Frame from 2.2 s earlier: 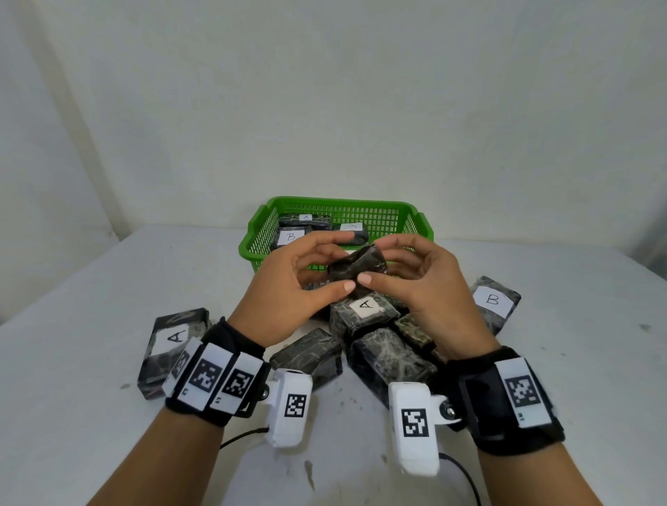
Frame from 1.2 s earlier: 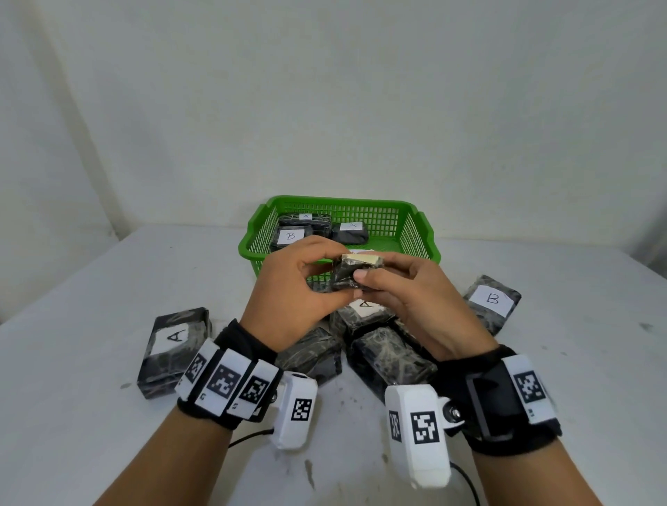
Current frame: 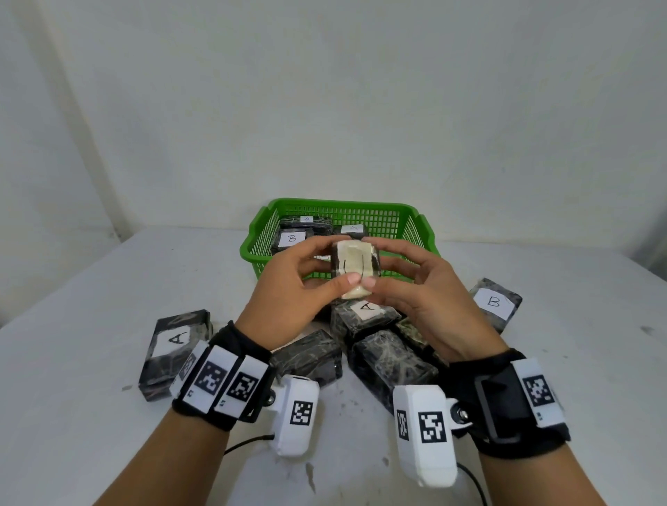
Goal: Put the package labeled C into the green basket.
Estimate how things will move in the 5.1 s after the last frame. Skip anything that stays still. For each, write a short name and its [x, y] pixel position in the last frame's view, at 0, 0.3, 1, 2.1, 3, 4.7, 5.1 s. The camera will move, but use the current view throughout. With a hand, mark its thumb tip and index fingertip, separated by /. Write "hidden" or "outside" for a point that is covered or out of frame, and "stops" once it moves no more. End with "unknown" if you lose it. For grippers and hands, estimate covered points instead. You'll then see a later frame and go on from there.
small dark package with cream label C: [355, 267] [361, 278] [361, 280] [366, 281] [383, 225] [287, 256] [286, 254]
left hand: [359, 278]/[351, 238] [359, 299]/[356, 250] [356, 297]/[357, 257] [358, 282]/[360, 259] [319, 185]/[301, 189] [253, 225]/[248, 228] [268, 215]/[254, 216]
right hand: [367, 281]/[368, 242] [367, 269]/[356, 271] [365, 279]/[358, 277] [373, 271]/[371, 261] [388, 220]/[389, 223] [292, 253]/[299, 257] [300, 232]/[319, 238]

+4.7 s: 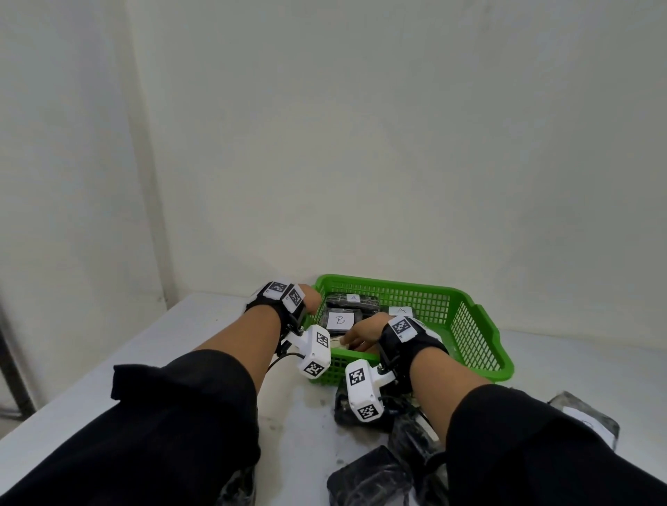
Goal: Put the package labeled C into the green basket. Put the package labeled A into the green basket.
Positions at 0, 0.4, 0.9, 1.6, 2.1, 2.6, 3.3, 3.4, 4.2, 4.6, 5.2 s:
dark wrapped package with black A label: [422, 454] [422, 454] [422, 454] [422, 454] [465, 495] [456, 405] [428, 376] [427, 375] [424, 386] [428, 387] [422, 391]
left hand: [304, 307]/[297, 308] [322, 299]/[306, 297] [377, 364]/[370, 322] outside/[450, 428] outside/[478, 472] [478, 440]/[465, 388] [429, 389]/[428, 376] [428, 388]/[426, 373] [426, 408]/[420, 374] [452, 443]/[417, 357] [430, 398]/[410, 371]
right hand: [343, 339]/[348, 342] [356, 321]/[372, 327] [384, 353]/[406, 304] [468, 501]/[485, 417] outside [495, 435]/[498, 395] [466, 398]/[461, 364] [458, 395]/[456, 364] [447, 410]/[449, 363] [466, 403]/[450, 375] [444, 420]/[440, 386]

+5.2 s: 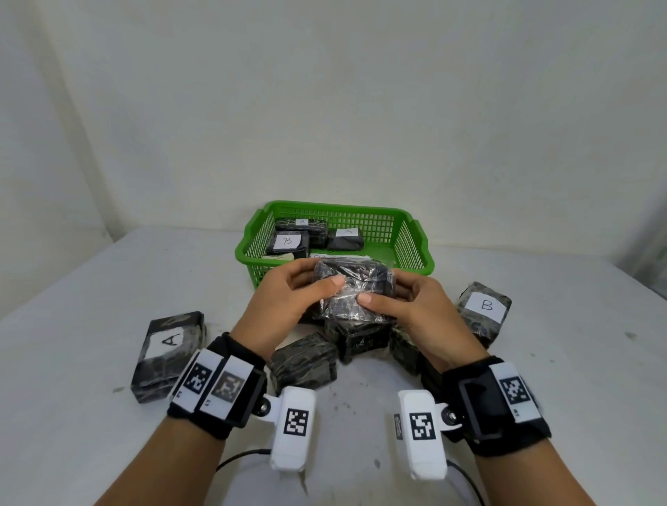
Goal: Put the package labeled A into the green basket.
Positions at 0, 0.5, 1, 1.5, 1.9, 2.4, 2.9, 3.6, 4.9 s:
dark wrapped package with black A label: [354, 290] [354, 284] [358, 289] [354, 292] [355, 289] [358, 290] [361, 300] [365, 303] [361, 298]
left hand: [345, 282]/[335, 267] [340, 305]/[333, 261] [354, 293]/[345, 271] [351, 299]/[339, 269] [349, 310]/[342, 268] [347, 323]/[343, 265] [346, 298]/[343, 268] [353, 306]/[347, 273] [352, 297]/[347, 270]
right hand: [360, 300]/[361, 277] [364, 280]/[362, 271] [372, 293]/[370, 272] [375, 298]/[371, 273] [366, 310]/[371, 265] [367, 296]/[364, 277] [370, 293]/[368, 275] [372, 293]/[370, 275] [373, 299]/[357, 278]

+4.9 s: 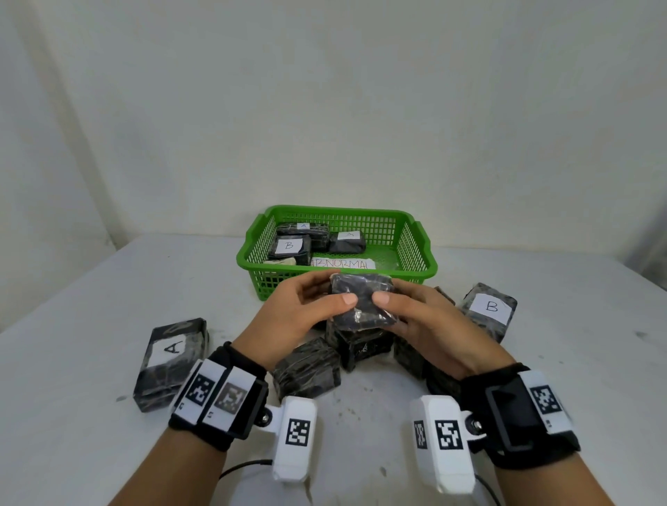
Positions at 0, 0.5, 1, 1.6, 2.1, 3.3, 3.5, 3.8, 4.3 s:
dark wrapped package with black A label: [363, 302] [361, 302] [355, 293] [359, 290] [364, 291] [365, 313] [371, 290] [361, 291] [347, 240]
left hand: [354, 301]/[349, 274] [357, 305]/[350, 273] [354, 323]/[337, 256] [349, 309]/[337, 260] [351, 306]/[338, 259] [348, 331]/[354, 268] [341, 293]/[350, 269] [341, 288]/[347, 277] [294, 204]/[281, 205]
right hand: [375, 302]/[358, 282] [367, 308]/[361, 282] [370, 292]/[358, 283] [375, 279]/[368, 274] [377, 302]/[376, 261] [385, 287]/[364, 289] [396, 278]/[380, 277] [382, 273]/[370, 277] [358, 225]/[358, 228]

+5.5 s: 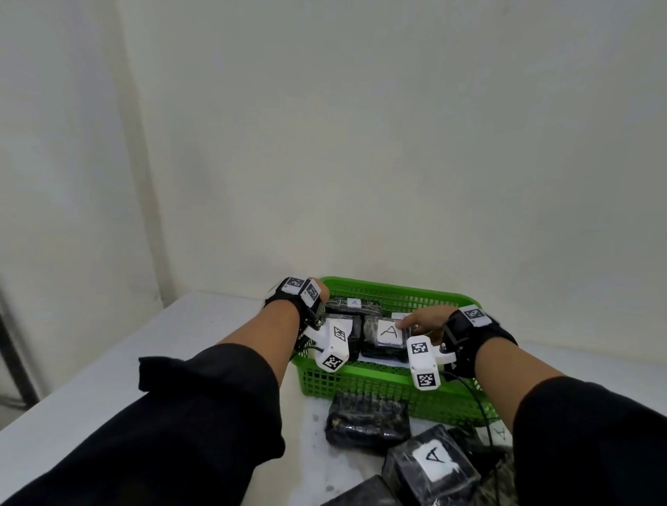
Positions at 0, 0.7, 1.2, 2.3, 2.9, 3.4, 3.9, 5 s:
dark wrapped package with red A label: outside outside outside outside outside outside [567, 465] [554, 494]
left hand: [308, 314]/[307, 300] [323, 297]/[317, 294] [363, 303]/[351, 266] outside outside [560, 468]/[528, 418] [498, 410]/[474, 383] [464, 456]/[449, 377]
right hand: [396, 325]/[408, 331] [405, 317]/[416, 319] [394, 330]/[412, 290] outside/[583, 493] outside/[597, 485] [563, 450]/[541, 415] [503, 393]/[491, 371] [508, 429]/[481, 399]

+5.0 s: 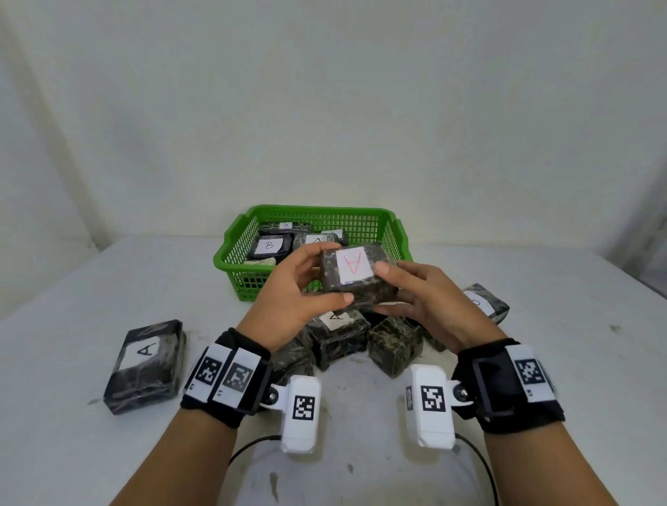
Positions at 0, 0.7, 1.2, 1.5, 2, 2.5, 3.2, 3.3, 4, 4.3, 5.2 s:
dark wrapped package with red A label: [359, 274] [366, 287] [366, 288] [361, 280] [363, 282] [360, 285] [363, 290] [362, 292] [366, 279] [359, 275] [365, 287]
left hand: [347, 302]/[338, 250] [349, 280]/[348, 269] [353, 291]/[347, 264] [354, 299]/[345, 255] [353, 286]/[341, 256] [355, 287]/[348, 266] [351, 288]/[347, 269] [348, 291]/[346, 271] [356, 293]/[347, 265] [349, 299]/[337, 263] [363, 298]/[353, 275]
right hand: [370, 272]/[366, 266] [369, 275]/[365, 267] [371, 282]/[368, 263] [377, 268]/[361, 275] [372, 278]/[370, 263] [363, 288]/[363, 268] [369, 291]/[368, 274] [366, 288]/[365, 275] [370, 280]/[373, 255] [388, 257]/[362, 266] [372, 286]/[363, 271]

